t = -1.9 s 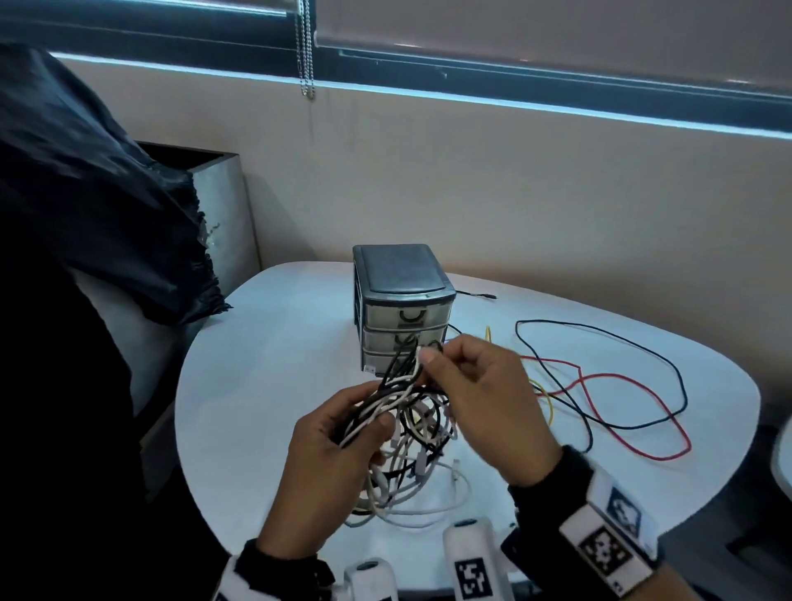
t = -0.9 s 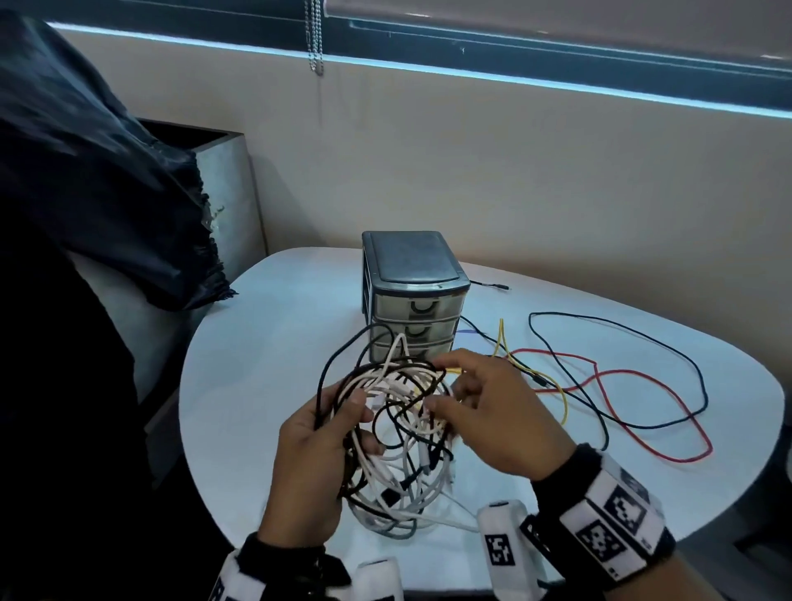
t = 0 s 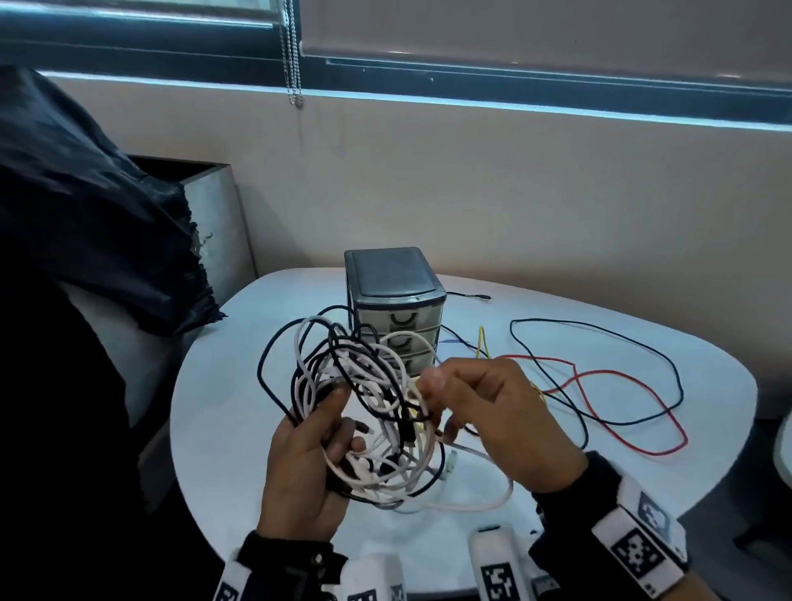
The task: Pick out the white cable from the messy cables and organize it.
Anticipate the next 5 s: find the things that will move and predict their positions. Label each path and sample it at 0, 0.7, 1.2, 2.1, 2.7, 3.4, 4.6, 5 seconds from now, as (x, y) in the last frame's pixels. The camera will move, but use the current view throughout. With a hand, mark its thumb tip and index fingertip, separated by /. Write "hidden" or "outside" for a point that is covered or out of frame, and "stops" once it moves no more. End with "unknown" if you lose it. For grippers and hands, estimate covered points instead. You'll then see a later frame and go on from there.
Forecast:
tangled bundle of black and white cables: (369, 411) (372, 426) (342, 399) (380, 408) (381, 408) (376, 411) (374, 392) (381, 394)
left hand: (348, 395)/(338, 396) (359, 404)/(348, 430) (316, 377)/(313, 386) (347, 369)/(339, 403) (368, 376)/(408, 379) (361, 377)/(401, 370) (383, 377)/(412, 371) (384, 372)/(396, 358)
right hand: (427, 371)/(418, 400) (389, 390)/(381, 387) (453, 343)/(455, 370) (431, 343)/(415, 346) (373, 427)/(391, 426) (397, 392)/(363, 378) (389, 393)/(389, 402) (395, 360)/(392, 394)

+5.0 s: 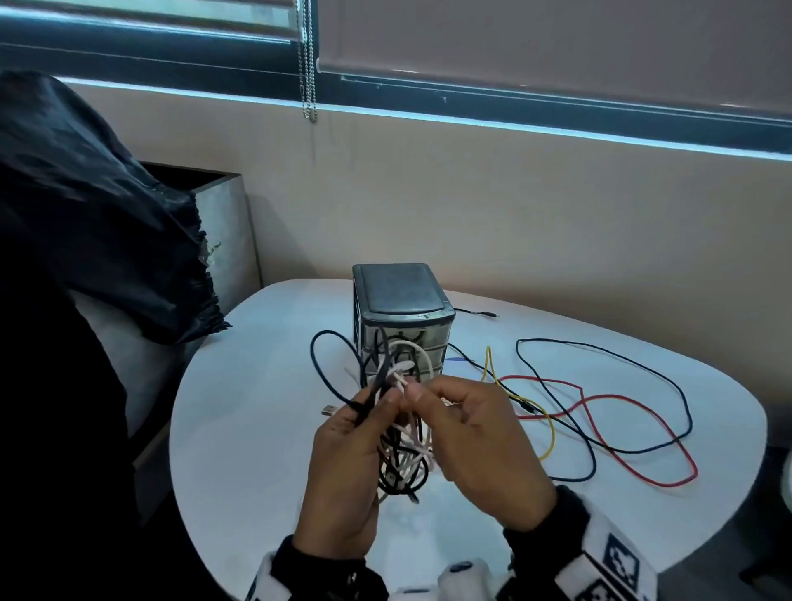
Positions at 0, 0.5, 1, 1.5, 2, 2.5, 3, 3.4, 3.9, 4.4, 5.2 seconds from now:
tangled bundle of black and white cables: (392, 419) (386, 406) (348, 391) (339, 380) (358, 379) (355, 355) (350, 389) (363, 379) (373, 374) (371, 393) (385, 424)
thin white cable: hidden hidden (427, 450) (376, 479) (375, 484) (385, 459) (399, 464) (404, 464) (409, 445) (446, 555) hidden
left hand: (395, 395)/(406, 380) (409, 404)/(391, 368) (326, 362)/(342, 357) (325, 370)/(313, 365) (341, 402)/(352, 359) (366, 398)/(376, 358) (355, 407)/(365, 388) (377, 406)/(392, 385) (384, 405)/(392, 377) (376, 414)/(385, 380) (377, 439)/(399, 401)
right hand: (409, 385)/(404, 420) (407, 361)/(407, 405) (401, 460)/(424, 478) (354, 487)/(377, 517) (365, 486)/(370, 515) (379, 438)/(389, 450) (387, 447)/(399, 463) (380, 443)/(404, 467) (398, 424)/(403, 469) (475, 391)/(443, 381) (416, 410)/(414, 414)

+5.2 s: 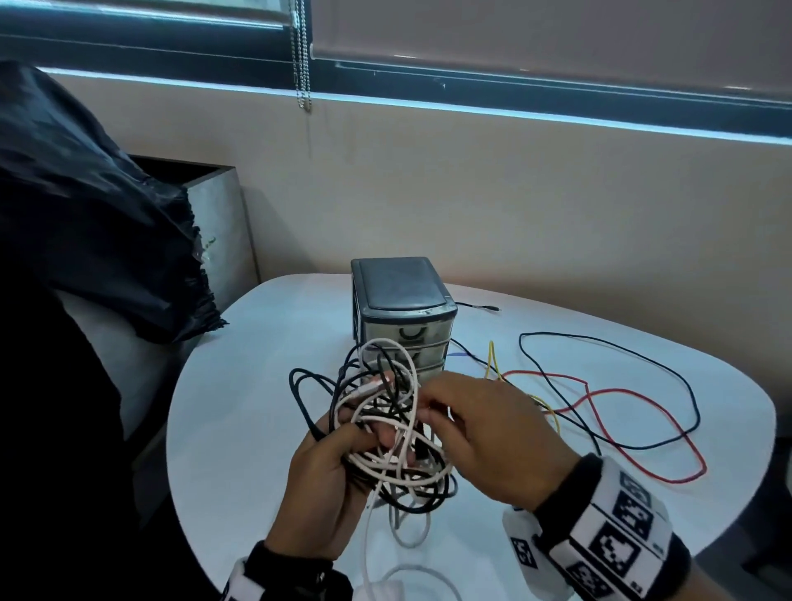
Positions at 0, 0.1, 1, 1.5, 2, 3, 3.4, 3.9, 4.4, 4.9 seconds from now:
tangled bundle of black and white cables: (386, 427) (387, 421) (383, 417) (360, 423) (351, 426) (399, 464) (373, 436) (406, 475) (381, 426) (342, 410)
thin white cable: hidden hidden (477, 348) (448, 367) (421, 384) hidden hidden hidden hidden (454, 406)
left hand: (379, 443)/(400, 404) (378, 437)/(400, 381) (383, 421)/(399, 371) (361, 422)/(377, 373) (355, 428)/(368, 380) (413, 503)/(410, 433) (376, 458)/(377, 405) (385, 438)/(403, 424) (343, 402)/(356, 389) (303, 385)/(319, 365)
right hand: (419, 413)/(417, 416) (449, 372)/(450, 383) (508, 343)/(511, 363) (502, 345)/(479, 323) (434, 404)/(434, 418) (464, 461)/(455, 478) (455, 461)/(442, 471) (439, 480)/(444, 436) (416, 502)/(428, 441) (490, 405)/(496, 414)

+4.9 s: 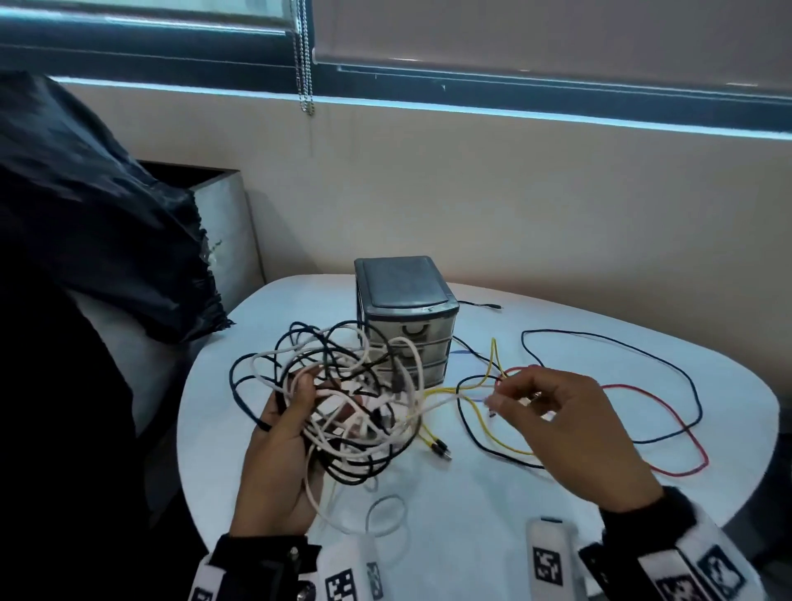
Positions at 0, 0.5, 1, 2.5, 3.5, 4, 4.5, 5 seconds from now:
tangled bundle of black and white cables: (346, 403) (334, 385) (372, 402) (341, 397) (381, 450) (387, 432) stops
thin white cable: (455, 398) (520, 338) (467, 454) (411, 331) (415, 380) (474, 431) (497, 373) (528, 387)
left hand: (309, 379)/(324, 360) (291, 362)/(312, 348) (384, 394)/(378, 329) (293, 352)/(307, 391) (374, 373)/(385, 438) (382, 380)/(382, 441) (387, 389)/(370, 451) (392, 400)/(381, 465)
right hand: (491, 397)/(496, 405) (595, 327)/(596, 341) (447, 431)/(446, 402) (397, 370)/(396, 378) (384, 349)/(391, 356) (403, 373)/(425, 404) (425, 318)/(437, 359) (445, 311)/(429, 352)

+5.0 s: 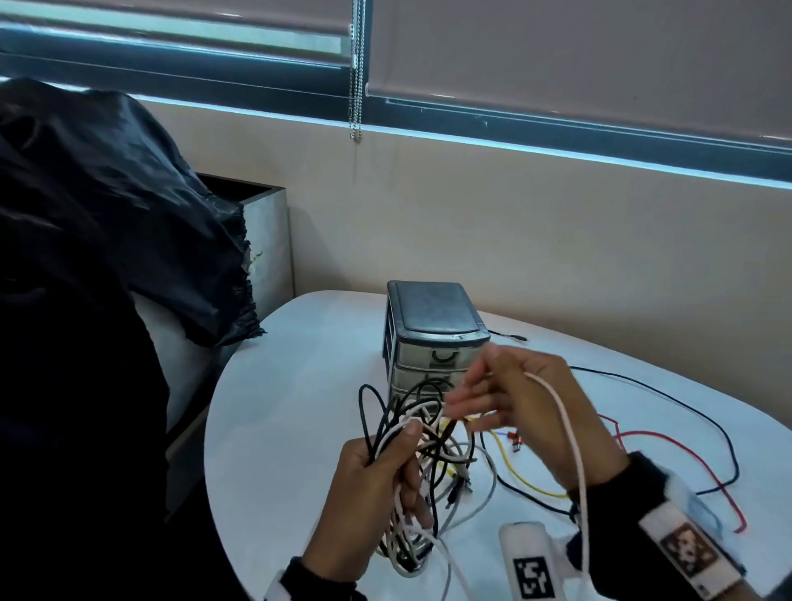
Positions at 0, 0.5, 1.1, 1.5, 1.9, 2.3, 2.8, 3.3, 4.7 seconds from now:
tangled bundle of black and white cables: (421, 465) (345, 455) (344, 441) (358, 430) (338, 436) (317, 441) (365, 403) (370, 414) (435, 469)
thin white cable: (568, 427) (632, 363) (484, 517) (474, 572) (499, 386) (466, 398) (434, 409) (441, 425) (563, 326)
left hand: (428, 427)/(413, 491) (325, 400)/(342, 438) (320, 369)/(336, 407) (333, 368)/(365, 408) (322, 385)/(343, 419) (285, 395)/(315, 431) (338, 351)/(371, 387) (354, 359)/(385, 402) (441, 428)/(451, 410)
right hand: (487, 343)/(468, 382) (693, 217)/(641, 256) (525, 465)/(494, 437) (391, 470)/(403, 474) (492, 377)/(526, 398) unknown

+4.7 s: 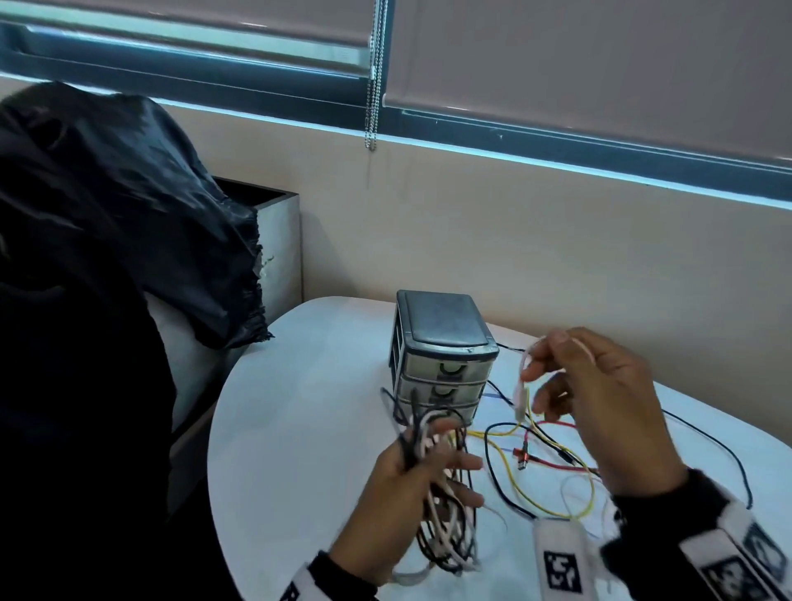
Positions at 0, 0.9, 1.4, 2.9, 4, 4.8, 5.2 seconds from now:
tangled bundle of black and white cables: (442, 486) (409, 453) (442, 507) (442, 536) (421, 529) (423, 538) (417, 542)
thin white cable: (579, 347) (612, 519) stops
left hand: (449, 444)/(459, 426) (389, 385)/(423, 373) (423, 447)/(437, 466) (448, 514)/(449, 496) (444, 513)/(449, 470) (446, 503)/(449, 473) (435, 501)/(433, 461)
right hand: (551, 335)/(534, 367) (443, 431)/(421, 438) (485, 499)/(480, 480) (498, 520)/(503, 519) (445, 537)/(453, 550) (443, 539)/(456, 563) (451, 551)/(431, 557)

